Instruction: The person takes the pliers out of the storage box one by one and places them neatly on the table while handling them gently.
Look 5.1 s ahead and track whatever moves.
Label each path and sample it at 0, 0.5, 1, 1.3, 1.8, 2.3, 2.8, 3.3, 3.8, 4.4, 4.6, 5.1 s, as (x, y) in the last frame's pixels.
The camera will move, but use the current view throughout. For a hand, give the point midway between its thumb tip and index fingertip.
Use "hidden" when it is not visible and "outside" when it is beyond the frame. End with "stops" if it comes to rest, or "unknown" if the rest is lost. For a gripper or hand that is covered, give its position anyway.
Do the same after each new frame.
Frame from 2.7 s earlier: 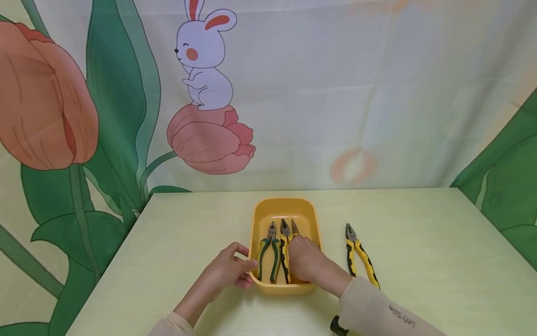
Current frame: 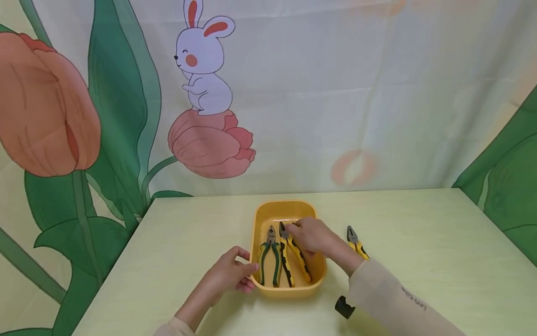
yellow and black needle-nose pliers: hidden hidden (287, 219) (287, 216) (292, 218) (294, 218) (294, 220) (298, 220) (309, 212) (329, 210) (335, 212) (355, 210)
right hand: (283, 228) (282, 226) (276, 216) (279, 211) (286, 217) (289, 217) (290, 221) (293, 223) (301, 218) (318, 217) (324, 217) (342, 215)

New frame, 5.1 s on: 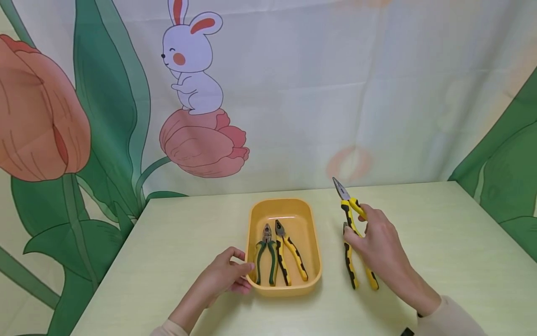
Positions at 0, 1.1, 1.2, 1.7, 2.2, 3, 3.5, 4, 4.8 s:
yellow and black needle-nose pliers: (350, 206) (375, 210) (377, 211) (381, 217) (382, 223) (382, 231) (382, 237) stops
right hand: (338, 211) (359, 215) (360, 215) (364, 219) (367, 224) (367, 232) (367, 236) stops

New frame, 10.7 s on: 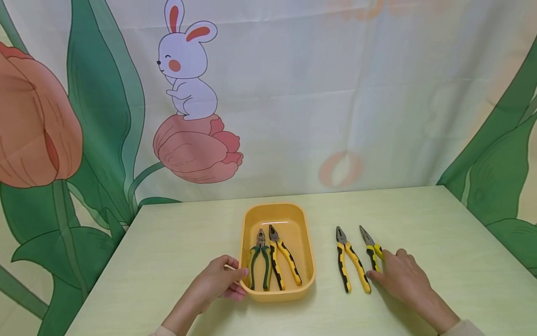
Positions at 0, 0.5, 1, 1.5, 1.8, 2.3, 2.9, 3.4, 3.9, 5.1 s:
right hand: (359, 255) (358, 254) (359, 252) (360, 252) (359, 249) (353, 241) (335, 235) (318, 232) (297, 231) (271, 243)

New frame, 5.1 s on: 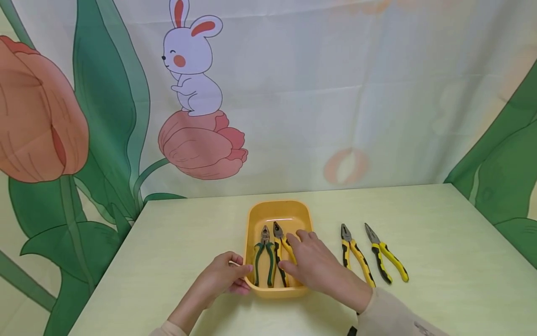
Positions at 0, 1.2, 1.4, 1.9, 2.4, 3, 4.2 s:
right hand: (275, 239) (275, 252) (275, 252) (275, 253) (275, 255) (276, 257) (274, 249)

